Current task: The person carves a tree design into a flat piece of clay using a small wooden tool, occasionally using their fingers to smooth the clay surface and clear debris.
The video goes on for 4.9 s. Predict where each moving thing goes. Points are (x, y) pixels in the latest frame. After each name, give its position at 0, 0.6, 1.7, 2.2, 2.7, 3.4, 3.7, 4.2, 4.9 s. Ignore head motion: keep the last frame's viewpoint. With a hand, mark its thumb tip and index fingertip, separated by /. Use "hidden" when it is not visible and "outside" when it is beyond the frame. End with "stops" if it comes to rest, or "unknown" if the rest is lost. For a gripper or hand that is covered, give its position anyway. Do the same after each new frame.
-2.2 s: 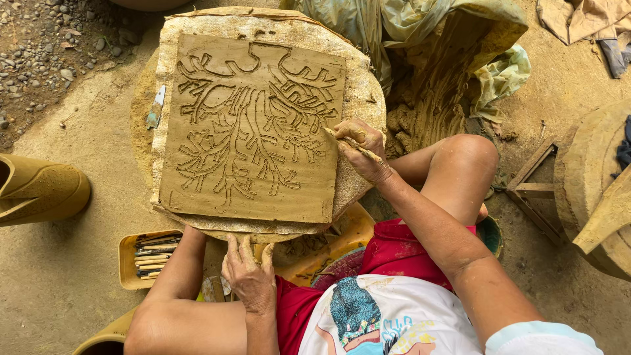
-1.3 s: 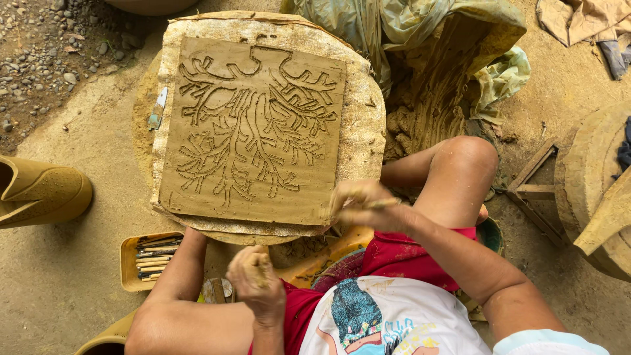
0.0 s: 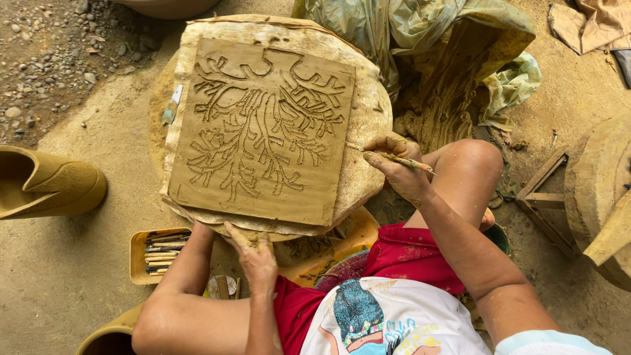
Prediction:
small wooden carving tool: (390, 157) (381, 146) (331, 122) (350, 234) (341, 155) (323, 144) (335, 240) (361, 178) (324, 138)
left hand: (263, 234)/(220, 222) (190, 201)/(183, 190) (186, 199)/(176, 190) (292, 247)/(289, 235) (318, 267)/(306, 243) (318, 264)/(308, 245) (327, 260)/(323, 251) (323, 260)/(315, 248) (324, 267)/(319, 246)
right hand: (369, 156)/(366, 148) (359, 145)/(356, 141) (314, 123)/(315, 123) (329, 250)/(325, 241) (325, 155)/(326, 155) (316, 152)/(323, 157) (333, 255)/(330, 250) (330, 197)/(330, 200) (317, 140)/(314, 137)

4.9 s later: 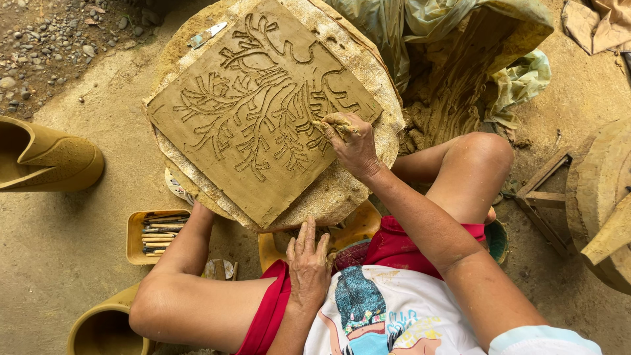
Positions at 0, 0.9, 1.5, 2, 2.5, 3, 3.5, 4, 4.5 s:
small wooden carving tool: (335, 125) (419, 172) (358, 118) (322, 89) (314, 87) (311, 86) (312, 96) (312, 79) (311, 90)
left hand: (330, 256)/(325, 234) (349, 262)/(343, 250) (199, 196)/(184, 195) (215, 206)/(199, 204) (221, 210)/(205, 212) (227, 211)/(209, 215) stops
right hand: (327, 127)/(324, 124) (391, 183)/(386, 179) (343, 116)/(340, 116) (309, 83)/(307, 81) (300, 81)/(299, 79) (299, 80)/(297, 81) (302, 92)/(299, 91) (300, 74)/(300, 73) (299, 85)/(297, 85)

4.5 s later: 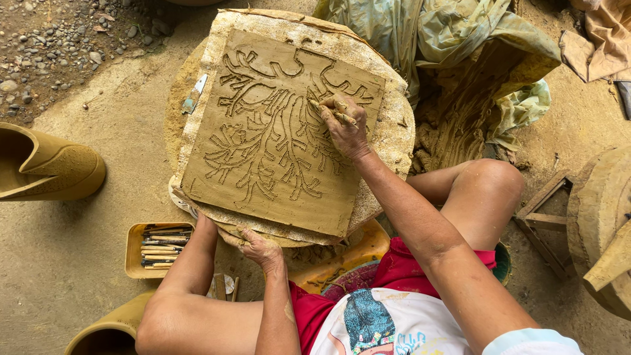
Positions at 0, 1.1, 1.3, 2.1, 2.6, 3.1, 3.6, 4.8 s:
small wooden carving tool: (333, 111) (354, 138) (354, 141) (390, 154) (340, 122) (337, 128) (350, 139) (345, 244)
left hand: (240, 226)/(219, 227) (235, 225)/(216, 229) (236, 225)/(216, 227) (270, 237)/(263, 239) (275, 239)/(224, 227) (275, 237)/(222, 225) (272, 237)/(220, 225) (313, 261)/(307, 254)
right hand: (322, 106)/(320, 106) (342, 133)/(340, 130) (342, 138)/(342, 134) (352, 156)/(352, 160) (328, 115)/(327, 116) (327, 123)/(327, 124) (338, 134)/(337, 134) (326, 264)/(322, 258)

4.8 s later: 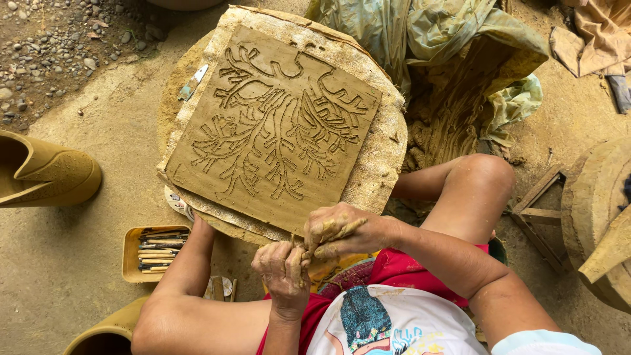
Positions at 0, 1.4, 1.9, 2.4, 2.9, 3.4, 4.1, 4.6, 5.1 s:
small wooden carving tool: (335, 237) (319, 127) (331, 134) (342, 133) (325, 234) (331, 139) (330, 143) (340, 144) (338, 139)
left hand: (305, 256)/(300, 250) (281, 243)/(235, 237) (283, 244)/(236, 238) (279, 244)/(234, 234) (286, 249)/(283, 248) (283, 244)/(251, 226) (281, 246)/(251, 226) (282, 246)/(251, 226) (290, 245)/(257, 227)
right hand: (316, 256)/(313, 251) (307, 121)/(308, 124) (320, 131)/(317, 129) (332, 134)/(329, 130) (321, 244)/(321, 241) (319, 134)/(317, 133) (319, 138)/(316, 135) (328, 139)/(327, 138) (324, 131)/(326, 134)

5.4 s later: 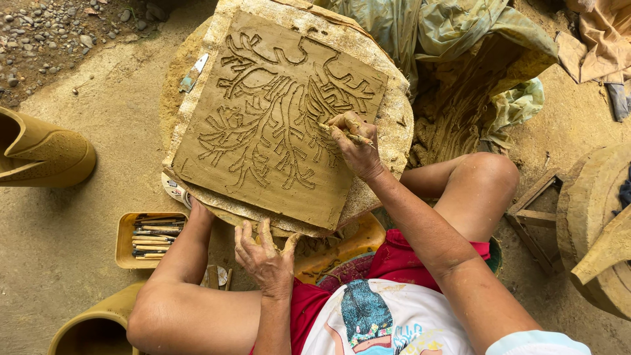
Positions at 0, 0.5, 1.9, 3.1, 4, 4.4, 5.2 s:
small wooden carving tool: (346, 134) (350, 239) (338, 132) (352, 128) (372, 132) (344, 231) (351, 142)
left hand: (296, 238)/(265, 222) (312, 250)/(305, 244) (299, 238)/(265, 222) (298, 236)/(265, 221) (294, 238)/(262, 221) (302, 244)/(291, 239) (288, 241)/(260, 228)
right hand: (333, 128)/(335, 131) (326, 257)/(332, 246) (325, 123)/(326, 122) (339, 129)/(341, 126) (353, 132)/(352, 130) (329, 235)/(333, 231) (335, 138)/(334, 135)

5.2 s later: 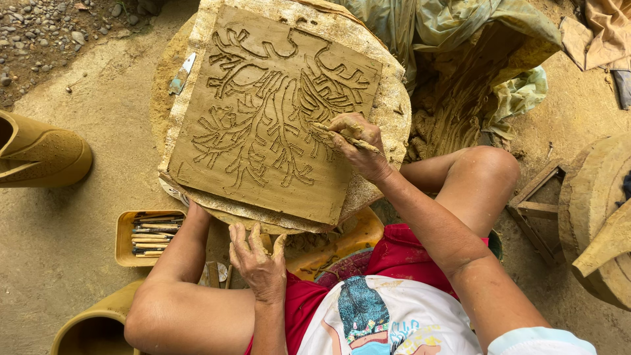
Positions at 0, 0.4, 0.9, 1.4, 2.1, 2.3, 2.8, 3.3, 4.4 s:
small wooden carving tool: (346, 138) (342, 137) (343, 140) (354, 142) (368, 137) (338, 239) (348, 146) (346, 146) (363, 148)
left hand: (284, 239)/(256, 226) (282, 237)/(256, 224) (282, 238)/(255, 224) (280, 238)/(254, 224) (277, 233)/(252, 225) (308, 243)/(289, 234) (284, 236)/(248, 220) stops
right hand: (330, 134)/(329, 131) (327, 134)/(326, 130) (329, 136)/(328, 134) (341, 139)/(341, 136) (342, 135)/(343, 138) (323, 243)/(328, 236) (335, 143)/(335, 141) (333, 143)/(334, 144) (350, 144)/(352, 144)

